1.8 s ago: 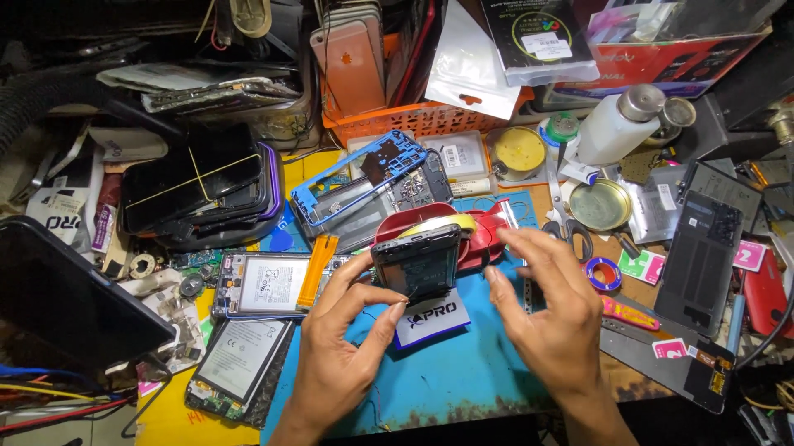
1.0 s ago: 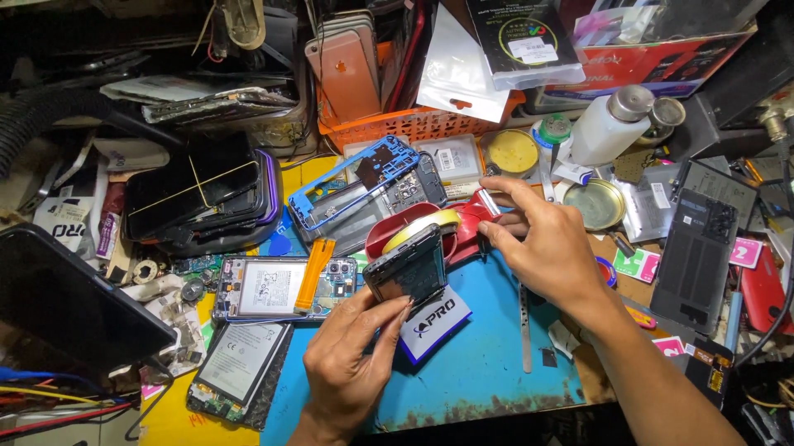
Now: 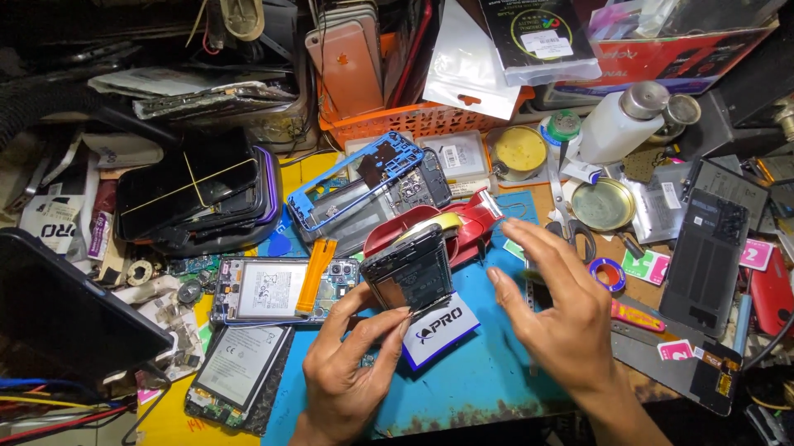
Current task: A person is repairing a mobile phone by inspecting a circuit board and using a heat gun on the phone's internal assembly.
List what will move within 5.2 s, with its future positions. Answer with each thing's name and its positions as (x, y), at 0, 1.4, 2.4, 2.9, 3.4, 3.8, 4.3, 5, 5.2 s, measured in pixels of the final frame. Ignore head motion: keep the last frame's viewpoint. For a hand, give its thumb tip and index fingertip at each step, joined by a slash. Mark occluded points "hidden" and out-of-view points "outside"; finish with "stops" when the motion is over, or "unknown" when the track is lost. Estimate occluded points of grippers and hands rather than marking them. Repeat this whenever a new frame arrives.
blue-handled soldering iron: hidden outside outside outside outside (553, 321) (554, 304) (576, 391) (551, 396)
thin solder wire: hidden hidden hidden (414, 362) (414, 346) (453, 386) (453, 376) (428, 318) (429, 318)
right hand: (494, 270)/(505, 228) outside outside unknown

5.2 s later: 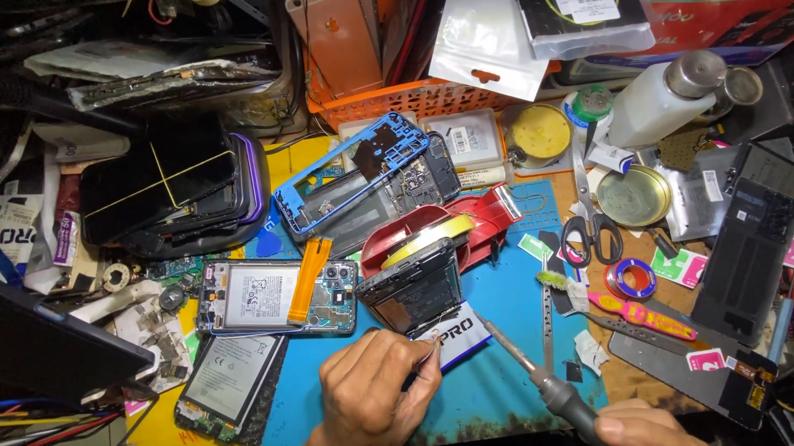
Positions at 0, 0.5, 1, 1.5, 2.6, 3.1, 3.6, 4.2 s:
blue-handled soldering iron: (564, 400) (540, 398) (540, 388) (538, 388) (533, 383) stops
right hand: outside/(605, 408) outside/(575, 402) outside/(580, 397) (581, 432)/(573, 389) (571, 425)/(561, 388) (574, 419)/(565, 386) (582, 433)/(578, 386) (593, 427)/(577, 384)

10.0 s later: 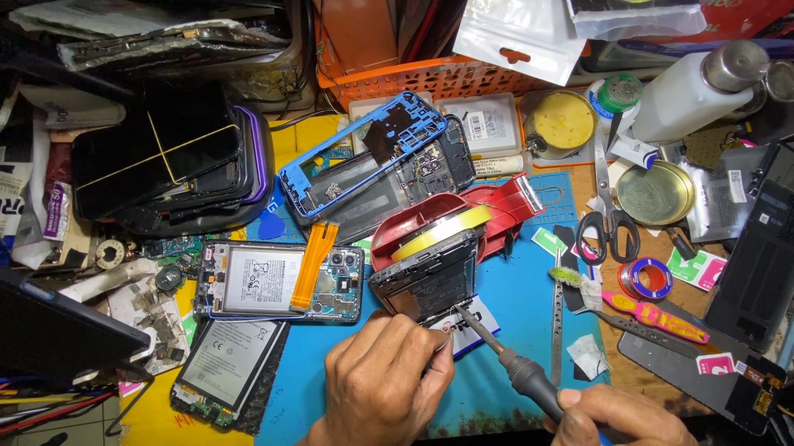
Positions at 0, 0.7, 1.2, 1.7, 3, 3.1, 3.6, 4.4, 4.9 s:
right hand: (561, 397)/(549, 415) (562, 393)/(542, 417) (565, 393)/(548, 404) (577, 409)/(587, 430) (570, 395)/(559, 411) (569, 398)/(560, 405) (566, 389)/(549, 408) (579, 411)/(576, 397) (577, 425)/(575, 406)

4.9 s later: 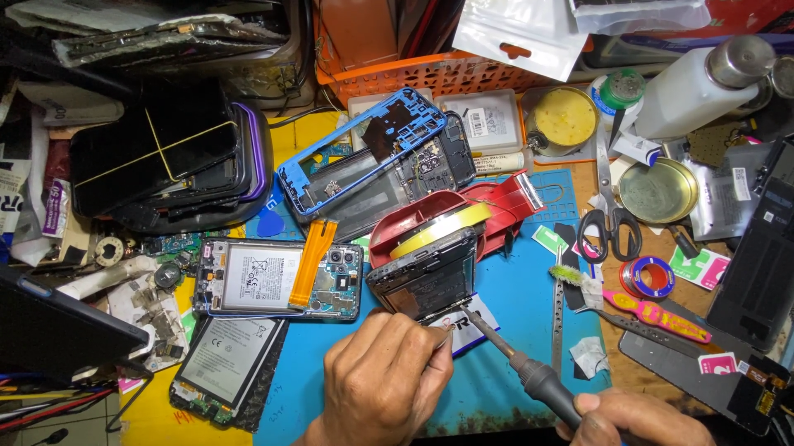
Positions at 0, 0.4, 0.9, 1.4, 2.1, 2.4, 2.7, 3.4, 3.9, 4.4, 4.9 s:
blue-handled soldering iron: (542, 382) (541, 382) (534, 381) (528, 379) (550, 392) (557, 394) (555, 393) (581, 402) outside outside outside
thin solder wire: (449, 325) (446, 326) (445, 325) (445, 326) (446, 327) (446, 328) (447, 328) (447, 328) (451, 329) (415, 316) (415, 316)
left hand: (434, 326)/(435, 345) (436, 328)/(431, 346) (438, 329)/(431, 341) (436, 329)/(430, 344) (434, 328)/(430, 346) (435, 327)/(429, 347) (441, 325)/(431, 341) (445, 327)/(432, 344) (445, 325)/(444, 334) (418, 329)/(410, 322) (419, 329)/(411, 320)
right hand: (577, 424)/(575, 405) (579, 417)/(575, 398) (567, 396)/(558, 426) (559, 387)/(555, 433) (592, 430)/(584, 439) outside/(590, 441) (597, 442)/(590, 441) outside/(618, 444) outside outside outside

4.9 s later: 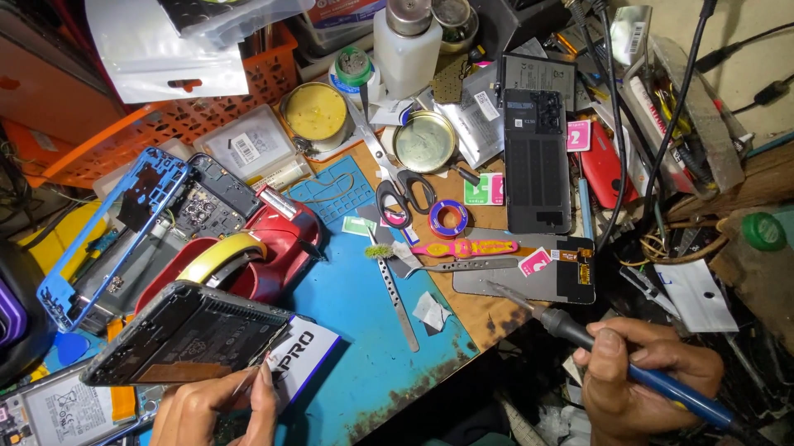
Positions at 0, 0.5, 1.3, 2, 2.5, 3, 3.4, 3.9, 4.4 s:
blue-handled soldering iron: (574, 332) (574, 331) (579, 331) (541, 327) (434, 345) (402, 350) (399, 350) (417, 345) (508, 331)
thin solder wire: (266, 358) (266, 358) (267, 357) (250, 369) (246, 372) (247, 371) (247, 372) (246, 372) (240, 373)
left hand: (269, 370)/(267, 364) (267, 373)/(262, 363) (268, 373)/(261, 365) (249, 367)/(241, 384) (248, 375)/(232, 389) (245, 376)/(233, 389) (245, 375)/(233, 391) (244, 374)/(232, 391) (239, 374)/(231, 390)
right hand: (607, 323)/(637, 357) (607, 323)/(644, 354) (614, 323)/(646, 359) (575, 334)/(576, 300) (487, 355)/(473, 333) (444, 332)/(441, 344) (440, 333)/(439, 364) (458, 333)/(452, 338) (556, 319)/(542, 343)

